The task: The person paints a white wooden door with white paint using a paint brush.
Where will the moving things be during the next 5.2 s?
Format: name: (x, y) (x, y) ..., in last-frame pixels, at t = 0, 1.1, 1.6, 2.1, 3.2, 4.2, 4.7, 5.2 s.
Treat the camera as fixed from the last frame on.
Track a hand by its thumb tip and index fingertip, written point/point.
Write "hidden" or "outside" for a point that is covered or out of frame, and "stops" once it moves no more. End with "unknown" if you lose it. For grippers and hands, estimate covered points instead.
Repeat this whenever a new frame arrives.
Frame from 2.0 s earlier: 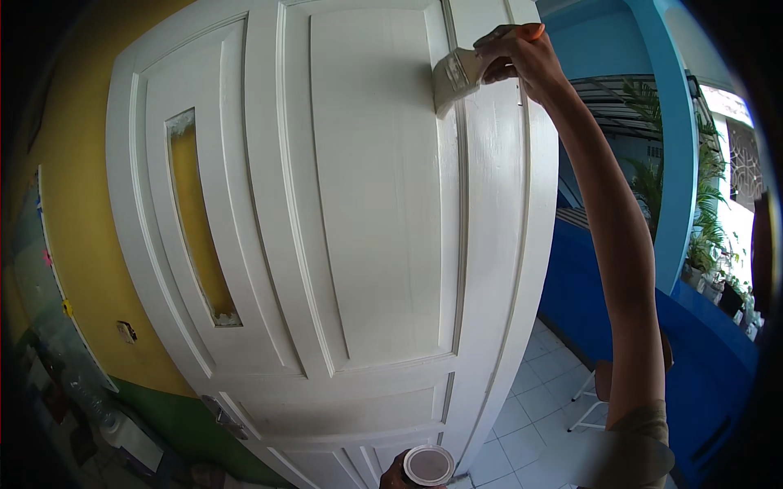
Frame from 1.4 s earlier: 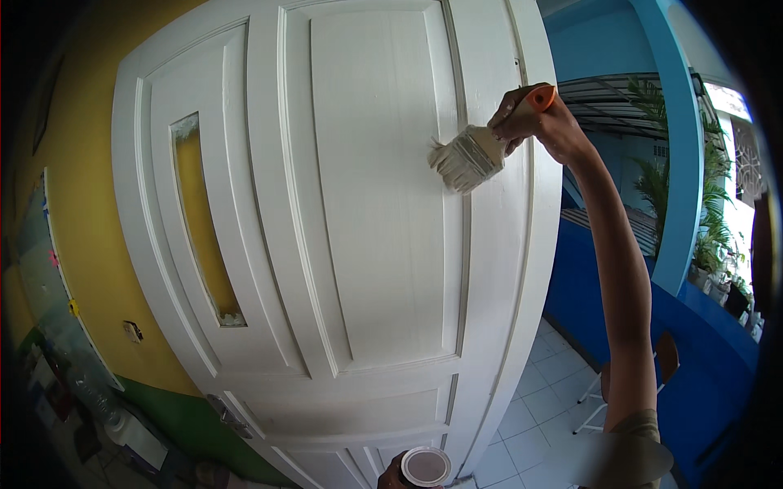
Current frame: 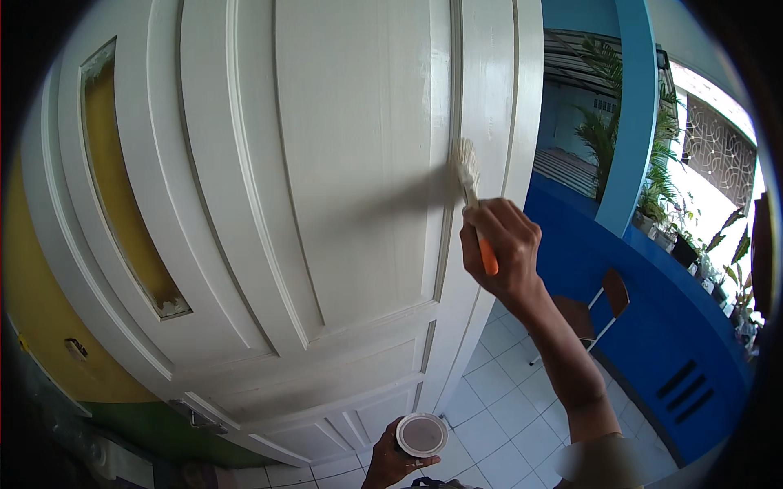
paint brush with orange-tipped handle: (471, 198) (479, 314) (418, 353) (405, 350) (462, 323) (364, 363) (340, 339) (344, 342)
open can of white paint: (421, 438) (408, 445) (384, 445) (370, 453) (368, 459) (376, 458) (387, 453) (380, 454)
left hand: (441, 460)/(409, 420) (429, 466)/(396, 431) (409, 460)/(374, 435) (396, 469)/(361, 446) (395, 472)/(357, 451) (404, 472)/(358, 449) (413, 472)/(370, 441) (408, 472)/(365, 441)
right hand: (472, 221)/(471, 218) (477, 323)/(481, 324) (419, 365)/(422, 364) (407, 363)/(411, 362) (467, 338)/(471, 337) (377, 376)/(372, 371) (357, 341)/(347, 339) (359, 342)/(355, 343)

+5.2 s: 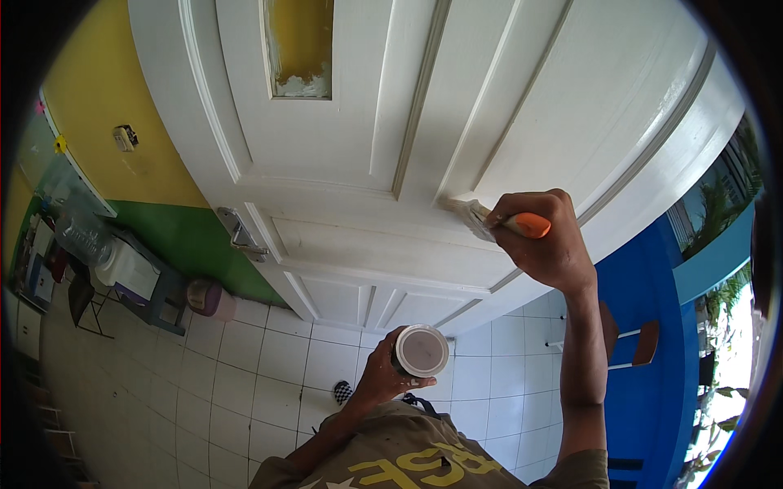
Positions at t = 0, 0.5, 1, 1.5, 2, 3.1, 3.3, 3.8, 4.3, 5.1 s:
paint brush with orange-tipped handle: (487, 219) (559, 119) (578, 43) (481, 265) (507, 355) (492, 332) (494, 327) (476, 340) (478, 355) (501, 310)
open can of white paint: (420, 352) (422, 352) (419, 351) (397, 343) (445, 330) (471, 312) (467, 313) (454, 332) (455, 341) (444, 313)
left hand: (435, 384)/(412, 330) (437, 385)/(416, 332) (433, 383)/(410, 328) (416, 371)/(384, 321) (451, 359)/(434, 295) (479, 348)/(461, 278) (474, 344)/(460, 281) (460, 358)/(447, 301) (457, 370)/(451, 309) (457, 350)/(438, 283)
right hand: (503, 227)/(499, 226) (558, 143)/(567, 144) (583, 46)/(580, 39) (480, 276)/(487, 269) (510, 366)/(519, 359) (491, 342)/(498, 331) (491, 340)/(497, 330) (476, 353)/(477, 343) (485, 363)/(484, 356) (523, 310)/(523, 302)

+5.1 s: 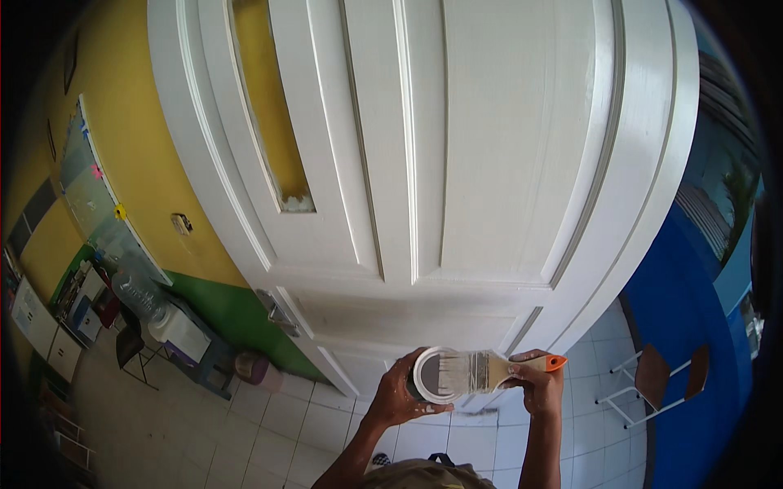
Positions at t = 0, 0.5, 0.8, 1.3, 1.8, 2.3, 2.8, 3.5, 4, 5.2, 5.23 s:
paint brush with orange-tipped handle: (493, 370) (532, 267) outside (448, 131) hidden hidden outside (435, 274) outside (465, 172) (465, 137)
open can of white paint: (437, 377) (441, 311) (435, 278) (380, 359) (398, 384) (387, 386) (387, 391) (375, 396) hidden (379, 398) (382, 398)
left hand: (450, 409)/(430, 350) (460, 351)/(435, 277) (455, 321)/(437, 237) (386, 389)/(385, 328) (379, 403)/(386, 351) (377, 415)/(384, 362) (383, 417)/(388, 367) (378, 420)/(380, 373) unknown
right hand: (515, 369)/(516, 361) (564, 270)/(553, 263) (582, 9)/(571, 6) (460, 149)/(457, 144) unknown

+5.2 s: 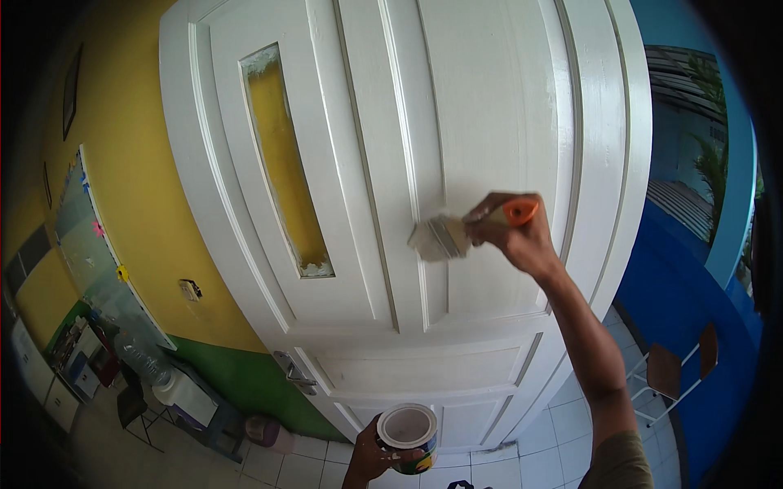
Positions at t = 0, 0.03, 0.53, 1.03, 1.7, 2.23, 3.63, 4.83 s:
paint brush with orange-tipped handle: (464, 229) (461, 200) (464, 346) (447, 130) (396, 14) (399, 171) outside outside
open can of white paint: (407, 436) (411, 437) (405, 438) (397, 434) (387, 429) (408, 412) (437, 342) (476, 349)
right hand: (471, 229)/(470, 219) (471, 201)/(470, 191) (466, 347)/(467, 341) (452, 168)/(451, 159) (393, 6)/outside (422, 169)/(413, 168) outside outside

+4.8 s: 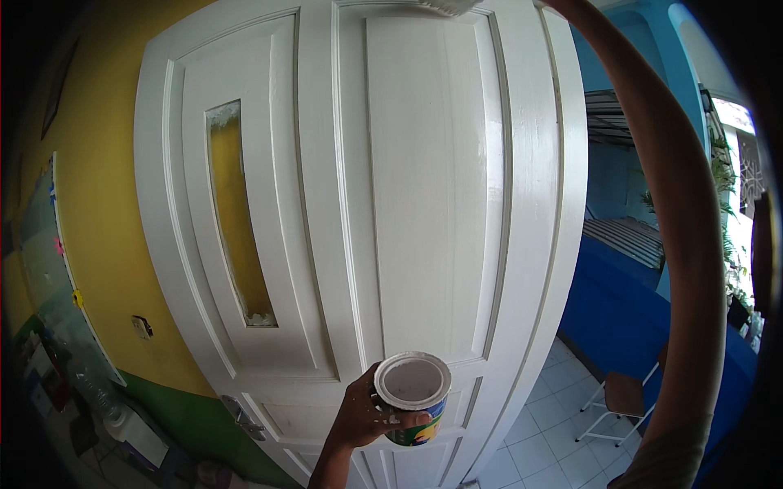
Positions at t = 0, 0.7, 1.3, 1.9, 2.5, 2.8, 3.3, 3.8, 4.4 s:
paint brush with orange-tipped handle: (453, 5) (370, 4) (440, 6) (358, 16) (352, 94) (375, 23) (379, 261) (378, 249) hidden
open can of white paint: (412, 395) (381, 413) (371, 419) (371, 422) (373, 423) (379, 424) (325, 432) (309, 434) (343, 426)
left hand: (425, 421)/(407, 370) (400, 436)/(379, 387) (388, 441)/(368, 394) (388, 443)/(368, 395) (391, 445)/(369, 398) (397, 446)/(374, 399) (345, 458)/(317, 407) (321, 457)/(303, 415) (344, 447)/(329, 405)
right hand: outside outside outside outside (344, 80)/(339, 70) outside/(373, 3) (384, 251)/(378, 249) (375, 280)/(380, 277) outside

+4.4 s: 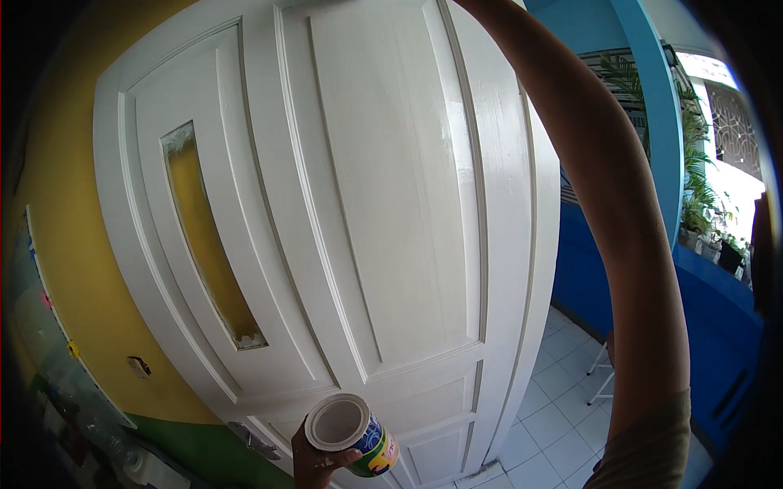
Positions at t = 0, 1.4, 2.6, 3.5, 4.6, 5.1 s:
paint brush with orange-tipped handle: hidden (496, 340) (426, 399) (449, 457) (448, 482) (462, 462)
open can of white paint: (350, 433) (383, 449) (334, 480) outside (440, 481) (454, 454)
left hand: (355, 455)/(333, 414) (391, 467)/(365, 434) outside/(308, 463) outside/(354, 476) outside/(433, 458) (468, 476)/(444, 435)
right hand: outside (496, 352)/(500, 351) (425, 414)/(430, 411) (463, 463)/(472, 458) outside/(448, 480) (468, 466)/(462, 458)

